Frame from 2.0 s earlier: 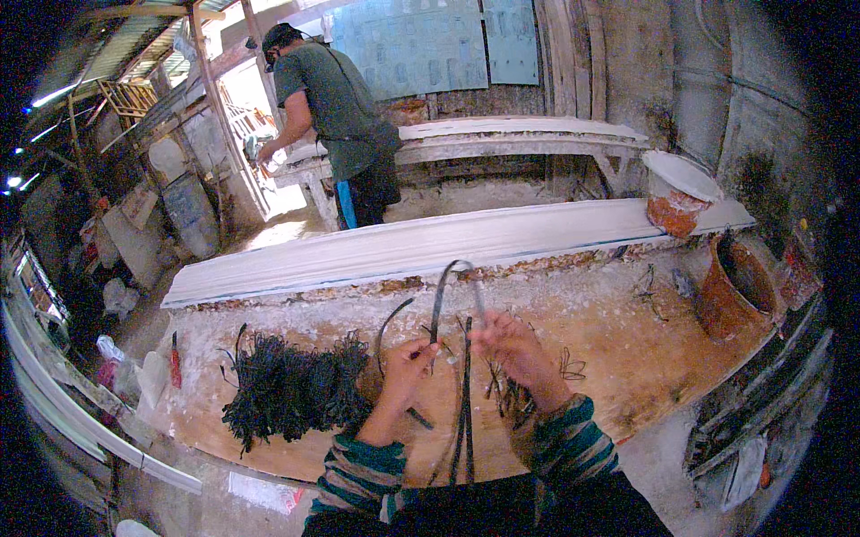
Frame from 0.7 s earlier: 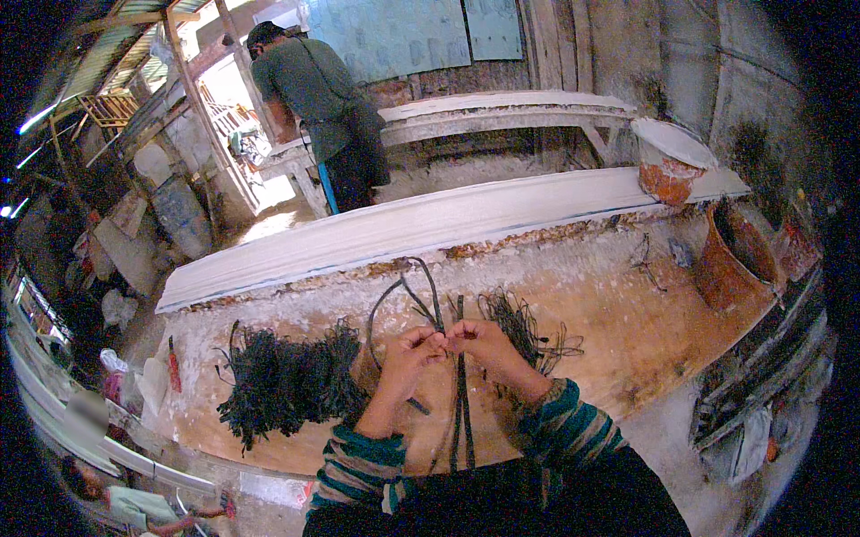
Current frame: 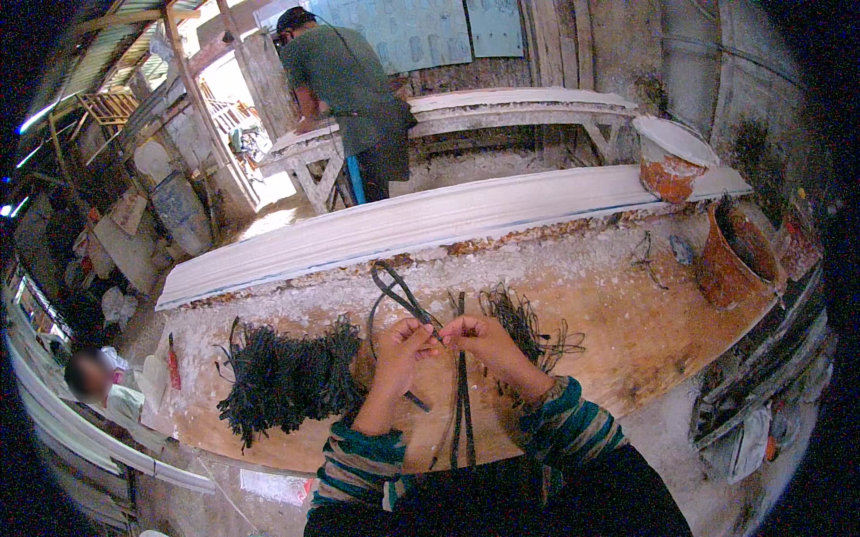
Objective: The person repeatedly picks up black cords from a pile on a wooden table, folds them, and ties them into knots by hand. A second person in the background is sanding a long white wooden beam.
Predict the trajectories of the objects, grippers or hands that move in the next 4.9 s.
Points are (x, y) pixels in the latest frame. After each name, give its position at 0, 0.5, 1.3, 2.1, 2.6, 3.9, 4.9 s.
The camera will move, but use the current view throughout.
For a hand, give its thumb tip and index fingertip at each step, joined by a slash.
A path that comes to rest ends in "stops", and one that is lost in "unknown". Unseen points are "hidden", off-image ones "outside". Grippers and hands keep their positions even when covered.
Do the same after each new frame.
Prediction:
black cord: (400, 289) (397, 291) (405, 332) (426, 313) (417, 314) (445, 294) (468, 296)
left hand: (428, 327)/(427, 331) (426, 328)/(424, 329) (434, 332)/(438, 329) (439, 336)/(434, 334) (445, 339)/(437, 336) (431, 342)/(423, 340) (438, 338)/(427, 319)
right hand: (449, 343)/(444, 337) (448, 339)/(440, 332) (452, 327)/(449, 324) (449, 330)/(447, 334) (454, 327)/(451, 320) (452, 351)/(446, 345) (450, 340)/(444, 335)

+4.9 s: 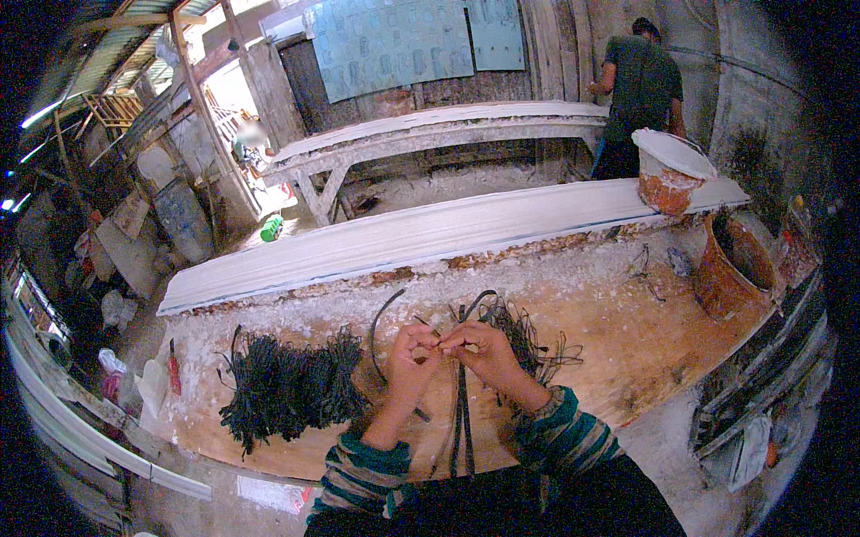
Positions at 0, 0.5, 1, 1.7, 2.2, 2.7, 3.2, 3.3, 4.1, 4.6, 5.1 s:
black cord: (469, 309) (460, 327) (453, 337) (461, 328) (461, 343) (457, 343) (445, 348) stops
left hand: (439, 349)/(428, 330) (445, 353)/(435, 342) (448, 353)/(436, 337) (438, 347)/(418, 328) (442, 348)/(418, 327) (443, 348)/(431, 330) (437, 346)/(427, 334) (441, 345)/(435, 338) (437, 348)/(435, 342) (437, 349)/(437, 343) (443, 348)/(446, 345)

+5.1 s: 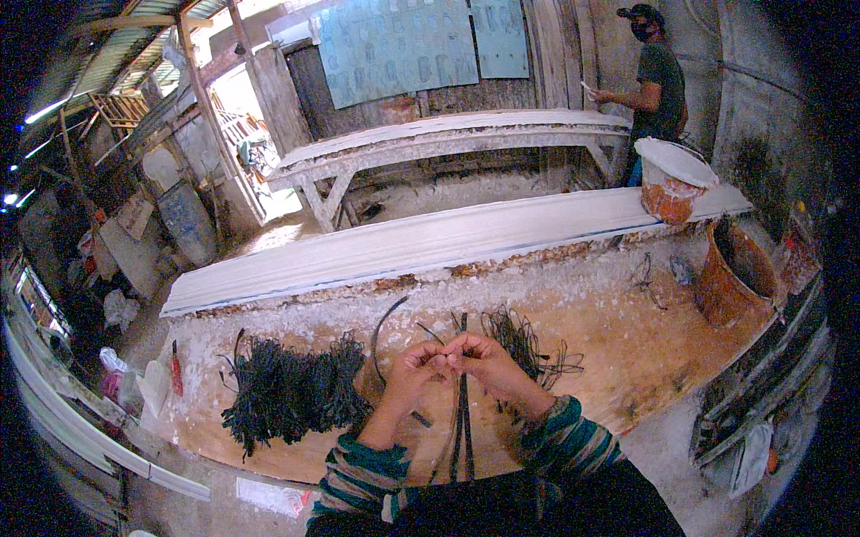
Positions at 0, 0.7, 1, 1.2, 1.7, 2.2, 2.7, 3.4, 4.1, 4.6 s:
black cord: (445, 353) (443, 347) (436, 351) (440, 349) (441, 353) (439, 350) (457, 343) (435, 346) (472, 348) (417, 354)
left hand: (444, 356)/(447, 353) (429, 343)/(427, 345) (419, 342)/(421, 343) (434, 350)/(434, 351) (437, 351)/(439, 350) (435, 347)/(435, 347) (452, 368)/(446, 334) (419, 344)/(410, 331) (461, 381)/(453, 363) (398, 338)/(394, 334)
right hand: (449, 357)/(443, 353) (445, 360)/(456, 354) (442, 363)/(442, 354) (444, 361)/(443, 356) (442, 362)/(443, 365) (440, 363)/(445, 367) (467, 333)/(464, 332) (472, 345)/(458, 331) (480, 321)/(482, 313) (442, 379)/(436, 378)

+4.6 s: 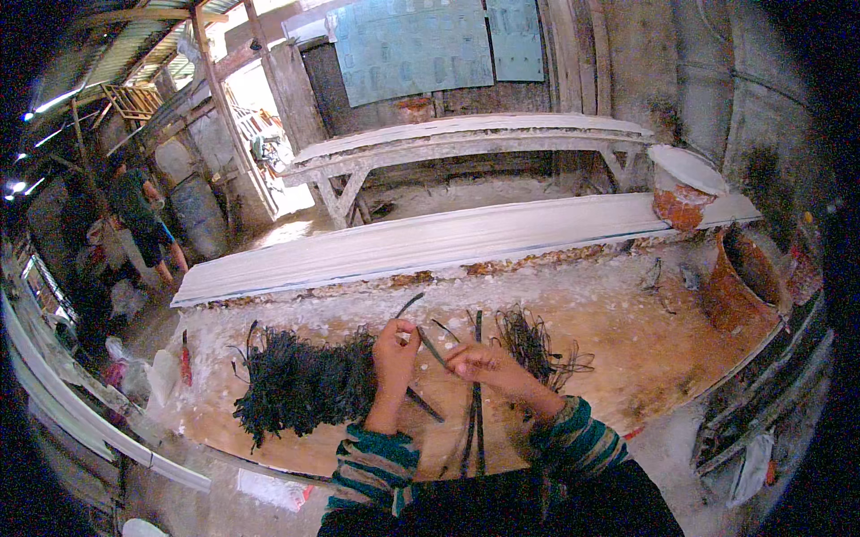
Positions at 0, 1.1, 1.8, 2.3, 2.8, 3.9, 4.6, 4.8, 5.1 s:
black cord: (433, 349) (472, 332) (441, 356) (491, 349) (454, 335) (489, 350) (435, 353) (436, 356) (455, 345)
left hand: (414, 333)/(410, 329) (449, 345)/(444, 346) (425, 336)/(427, 335) (475, 377)/(473, 373) (428, 335)/(422, 338) (475, 376)/(471, 372) (418, 331)/(416, 331) (425, 333)/(428, 335) (445, 345)/(444, 342)
right hand: (457, 374)/(451, 373) (498, 320)/(498, 316) (458, 383)/(454, 375) (500, 319)/(504, 318) (484, 335)/(484, 329) (501, 330)/(495, 320) (457, 377)/(453, 375) (456, 386)/(450, 382) (467, 365)/(472, 361)

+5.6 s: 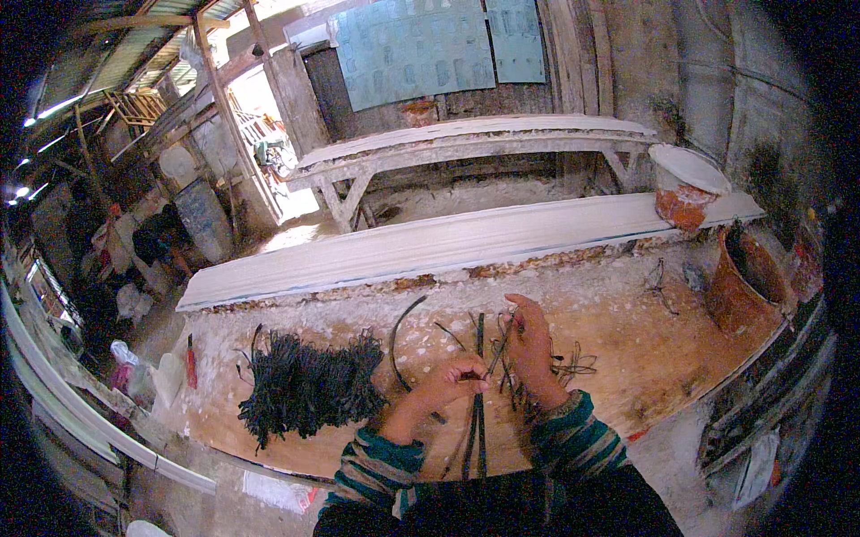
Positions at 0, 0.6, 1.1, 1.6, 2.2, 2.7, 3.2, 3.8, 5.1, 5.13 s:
black cord: (499, 349) (434, 355) (462, 344) (498, 348) (438, 357) (451, 365) (482, 341) (502, 352) (420, 374) (421, 373)
left hand: (486, 385)/(483, 382) (425, 333)/(422, 330) (450, 346)/(449, 345) (493, 377)/(486, 375) (428, 331)/(423, 332) (442, 342)/(444, 339) (473, 355)/(473, 351) (500, 387)/(501, 386) (424, 348)/(416, 345) (425, 347)/(417, 345)
right hand: (512, 318)/(510, 310) (450, 391)/(447, 384) (475, 353)/(479, 351) (505, 323)/(504, 316) (451, 390)/(450, 383) (453, 396)/(454, 386) (488, 339)/(497, 341) (500, 323)/(501, 320) (436, 407)/(427, 401) (435, 407)/(429, 401)

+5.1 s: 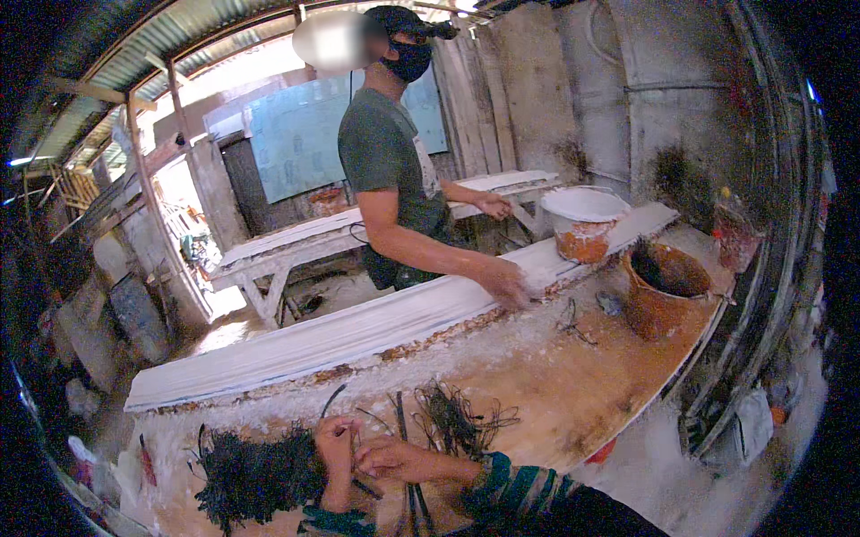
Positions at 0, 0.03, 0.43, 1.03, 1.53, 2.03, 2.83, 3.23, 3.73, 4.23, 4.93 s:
black cord: (355, 450) (355, 449) (361, 444) (372, 424) (397, 419) (404, 426) (378, 411) (363, 418) (362, 431) (371, 422) (477, 390)
left hand: (356, 426)/(348, 424) (357, 426)/(349, 424) (364, 423)/(358, 423) (369, 425)/(370, 425) (393, 442)/(389, 442) (414, 455)/(410, 453) (351, 415)/(356, 417) (334, 408)/(340, 414) (337, 413)/(339, 415) (346, 410)/(345, 411) (414, 444)/(401, 449)
right hand: (372, 477)/(363, 473) (372, 477)/(365, 473) (371, 467)/(373, 463) (380, 426)/(382, 424) (400, 406)/(402, 403) (404, 407)/(396, 398) (400, 411)/(405, 405) (388, 430)/(398, 428) (380, 449)/(387, 445) (391, 437)/(396, 435) (486, 398)/(488, 391)

